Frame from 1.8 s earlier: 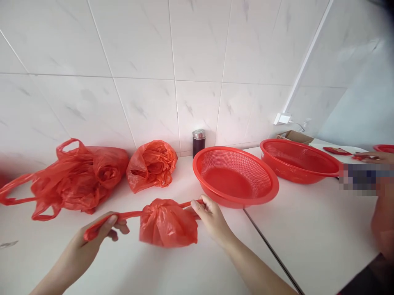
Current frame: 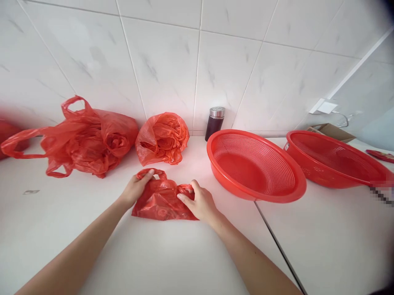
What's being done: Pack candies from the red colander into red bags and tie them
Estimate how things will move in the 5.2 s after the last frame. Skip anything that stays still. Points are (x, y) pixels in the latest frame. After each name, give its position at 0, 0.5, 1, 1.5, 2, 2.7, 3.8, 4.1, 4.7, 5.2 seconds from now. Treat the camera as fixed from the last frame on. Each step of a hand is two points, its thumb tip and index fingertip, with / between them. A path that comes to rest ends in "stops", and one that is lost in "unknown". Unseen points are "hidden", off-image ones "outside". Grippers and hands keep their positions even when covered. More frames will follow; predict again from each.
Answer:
red plastic bag of candies: (163, 202) (148, 203) (172, 205) (174, 197) (162, 217) hidden hidden hidden hidden hidden
red plastic colander: (254, 166) (254, 166) (254, 166) (254, 166) (254, 166) (254, 166) (254, 166) (259, 162) (335, 161) (335, 161)
red plastic colander with white sticker: (336, 160) (336, 160) (336, 160) (336, 160) (336, 160) (336, 160) (341, 157) (323, 151) (267, 133) (258, 159)
left hand: (156, 172)/(161, 175) (120, 175)/(116, 187) (165, 186)/(166, 177) (165, 191)/(166, 190) (177, 193)/(176, 192) unknown
right hand: (180, 194)/(190, 195) (180, 194)/(193, 204) (190, 183)/(193, 192) (181, 193)/(183, 178) (184, 198)/(176, 196) (173, 207)/(170, 208) (328, 174)/(345, 173) unknown

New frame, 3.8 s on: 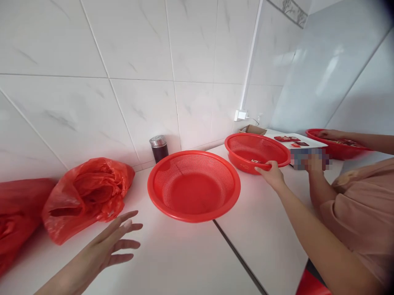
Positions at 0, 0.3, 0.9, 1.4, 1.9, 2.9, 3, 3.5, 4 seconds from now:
red plastic bag: hidden hidden hidden hidden hidden (79, 291) outside (143, 286) (133, 288)
red plastic colander: (194, 185) (197, 183) (247, 161) stops
red plastic colander with white sticker: (257, 153) (240, 155) (184, 160) (196, 181) stops
left hand: (125, 224)/(133, 215) (154, 191)/(161, 188) (186, 221)/(191, 220) (103, 198)/(104, 187) (93, 178)/(89, 186) outside (80, 288)/(95, 286) (97, 274)/(102, 276) (72, 283)/(75, 276)

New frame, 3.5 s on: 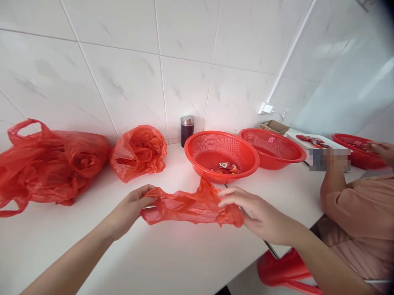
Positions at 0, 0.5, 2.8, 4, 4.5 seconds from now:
red plastic bag: (191, 207) (178, 212) hidden (197, 204) (197, 211)
dark red and white wrapped candy: (223, 166) (223, 166) (226, 157) (181, 200) (181, 200)
yellow wrapped candy: (229, 169) (229, 169) (229, 169) (229, 169) (221, 154)
left hand: (159, 196)/(160, 199) (146, 197)/(144, 195) unknown
right hand: (239, 217)/(218, 215) (218, 217)/(202, 202) (226, 167)/(223, 161) (222, 173)/(218, 163) (220, 162)/(220, 160)

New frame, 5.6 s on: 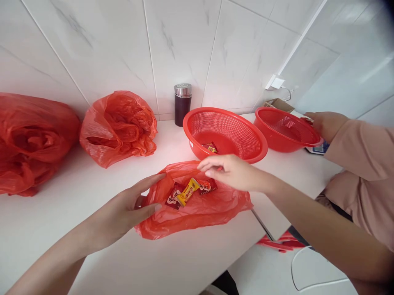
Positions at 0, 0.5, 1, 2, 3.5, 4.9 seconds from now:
red plastic bag: (191, 201) (192, 201) (193, 202) (190, 204) (118, 281) (152, 201)
bunch of red and yellow wrapped candies: (211, 148) (211, 148) (208, 142) (202, 202) hidden hidden
right hand: (207, 171)/(198, 166) (210, 156)/(208, 152) (210, 149)/(205, 143) (250, 204)/(233, 182) unknown

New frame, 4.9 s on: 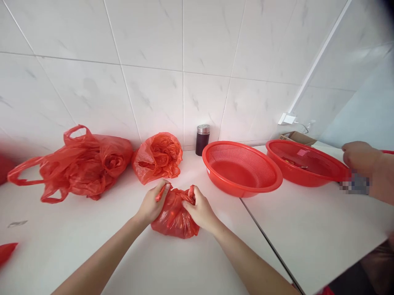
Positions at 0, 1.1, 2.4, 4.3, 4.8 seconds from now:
red plastic bag: (175, 215) (183, 206) (181, 229) outside outside
left hand: (168, 184)/(170, 190) (176, 189)/(175, 188) (185, 200)/(188, 186) unknown
right hand: (185, 202)/(191, 200) (197, 199)/(198, 197) (174, 207)/(173, 211) (166, 215)/(166, 219) (167, 214)/(167, 219)

